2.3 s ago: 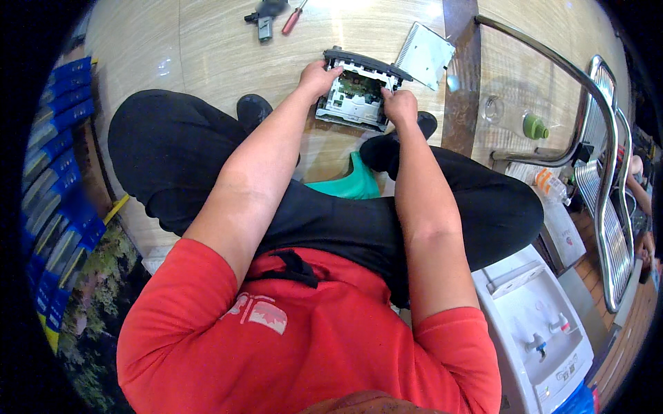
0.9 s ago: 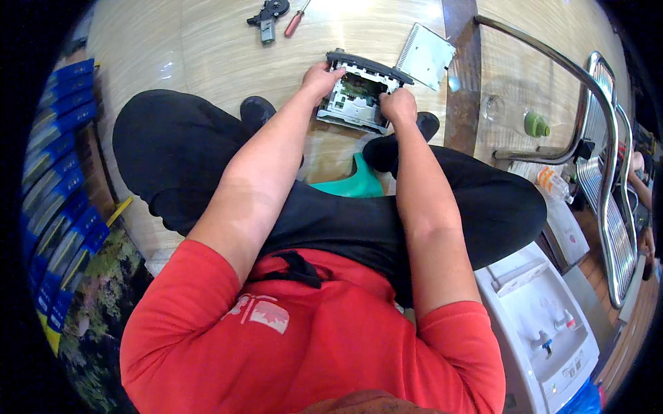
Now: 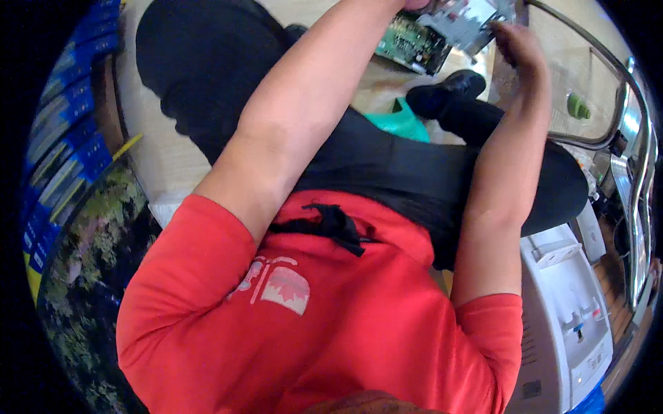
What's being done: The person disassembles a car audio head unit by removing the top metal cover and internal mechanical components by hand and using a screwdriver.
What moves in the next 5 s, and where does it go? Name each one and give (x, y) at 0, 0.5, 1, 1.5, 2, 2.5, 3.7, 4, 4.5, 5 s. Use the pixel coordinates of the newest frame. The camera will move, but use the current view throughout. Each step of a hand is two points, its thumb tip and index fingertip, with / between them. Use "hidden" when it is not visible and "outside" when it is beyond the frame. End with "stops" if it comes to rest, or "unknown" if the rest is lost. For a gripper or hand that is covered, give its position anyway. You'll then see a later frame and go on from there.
silver metal plate with large cutout: (459, 19) (520, 26) outside (571, 8) (551, 20) (561, 4) (501, 12) (499, 12) (495, 50) (486, 46)
metal mounting bracket with blue patch: (464, 31) (520, 37) (535, 4) (560, 42) (549, 33) (554, 30) (514, 4) (512, 3) (502, 41) (491, 35)
right hand: (492, 21)/(498, 38) (564, 14)/(552, 21) (555, 41)/(575, 26) (591, 71)/(607, 53) (563, 59)/(592, 49) (575, 59)/(603, 61) (523, 26)/(514, 17) (518, 25)/(508, 18) (478, 25)/(467, 6) (478, 25)/(462, 10)

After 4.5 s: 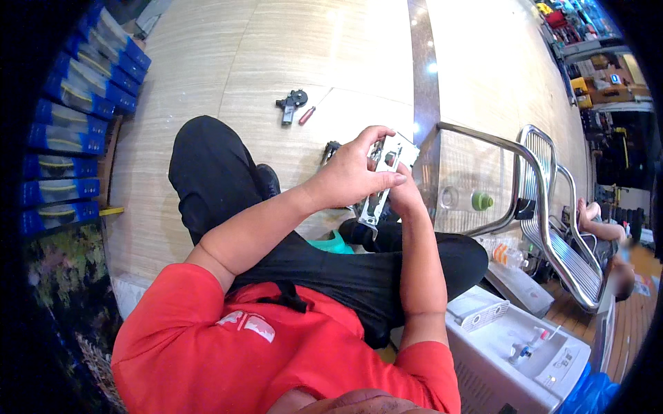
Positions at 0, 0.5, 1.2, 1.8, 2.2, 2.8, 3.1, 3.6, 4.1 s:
silver metal plate with large cutout: (381, 181) (375, 180) (378, 162) (390, 165) (389, 164) (376, 192) (374, 191) (369, 189) (377, 186)
metal mounting bracket with blue patch: (385, 174) (378, 172) (389, 152) hidden hidden (386, 181) (384, 180) (378, 180) (380, 171)
left hand: (395, 180)/(390, 135) (392, 177)/(389, 138) (378, 156)/(386, 125) (385, 177)/(404, 143) (386, 181)/(401, 149) (387, 183)/(404, 158) (389, 180)/(408, 153) (383, 179)/(400, 156) (386, 176)/(391, 147)
right hand: (375, 166)/(371, 153) (375, 166)/(367, 157) (424, 157)/(438, 136) (396, 173)/(405, 164) (398, 172)/(404, 166) (404, 171)/(403, 166) (403, 171)/(403, 166) (401, 167)/(399, 164) (394, 156)/(394, 156)

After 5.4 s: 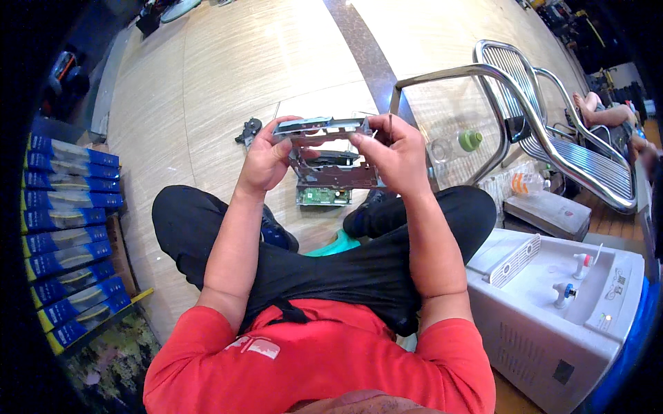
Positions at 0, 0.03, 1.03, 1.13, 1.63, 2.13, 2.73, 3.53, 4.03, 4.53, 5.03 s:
car stereo chassis with black faceplate and green circuit board: (324, 189) (324, 189) (324, 189) (324, 189) (324, 189) (319, 177) stops
silver metal plate with large cutout: (329, 161) (332, 162) (324, 138) (326, 137) (329, 183) stops
metal mounting bracket with blue patch: (323, 129) (325, 128) (327, 158) (329, 157) hidden hidden hidden hidden hidden hidden hidden
left hand: (290, 140)/(302, 118) (292, 138)/(304, 117) (289, 115)/(301, 118) (299, 123)/(306, 123) (312, 176)/(306, 180) (312, 173)/(305, 177) (306, 175)/(304, 177) (309, 179)/(310, 179) (311, 179)/(312, 179) (307, 172)/(309, 175) (306, 173)/(308, 177)
right hand: (357, 137)/(363, 128) (359, 134)/(363, 128) (351, 123)/(353, 129) (353, 126)/(355, 132) (347, 178)/(354, 184) (347, 177)/(355, 185) (344, 177)/(354, 181) stops

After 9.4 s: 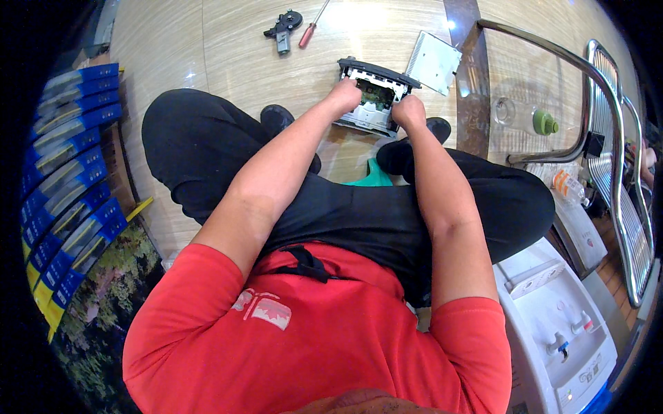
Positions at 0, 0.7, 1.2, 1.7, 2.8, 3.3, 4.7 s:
silver metal plate with large cutout: (372, 103) (372, 104) (366, 63) (343, 96) (358, 101) (300, 84) (281, 65)
metal mounting bracket with blue patch: hidden hidden (366, 71) (353, 93) (377, 94) (444, 80) (375, 98)
left hand: (355, 93)/(358, 89) (357, 94)/(359, 91) (346, 55)/(333, 42) (324, 68)/(326, 30) (355, 89)/(366, 77) (298, 50)/(306, 55) (264, 34)/(281, 33)
right hand: (400, 107)/(403, 108) (397, 104)/(405, 108) (393, 92)/(400, 95) (404, 123)/(403, 120) (357, 135)/(365, 131) (445, 98)/(440, 99) (411, 84)/(413, 85)

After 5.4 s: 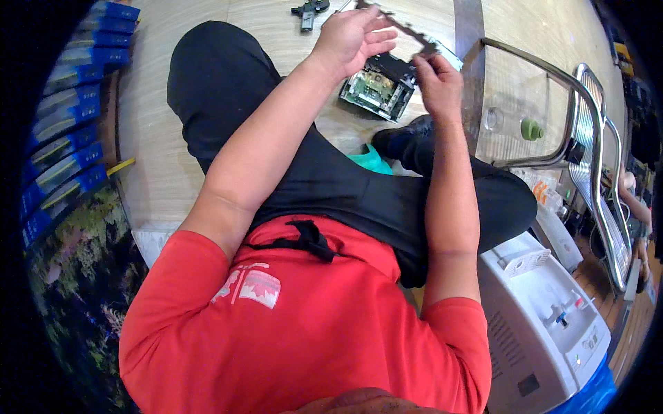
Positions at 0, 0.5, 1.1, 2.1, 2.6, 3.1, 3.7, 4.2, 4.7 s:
silver metal plate with large cutout: (394, 41) (387, 82) (377, 89) stops
left hand: (369, 9)/(381, 13) (371, 66)/(368, 67) (358, 79)/(355, 77) (352, 78)/(352, 78) (355, 76)/(359, 72) (355, 79)/(359, 75) (353, 81)/(352, 80) (352, 75)/(350, 74) (355, 83)/(344, 78)
right hand: (418, 60)/(416, 64) (414, 82)/(415, 87) (400, 93)/(404, 96) (403, 94)/(402, 96) (405, 92)/(404, 95) (409, 88)/(414, 93) (402, 95)/(403, 99) (401, 91)/(406, 97) (396, 97)/(404, 107)

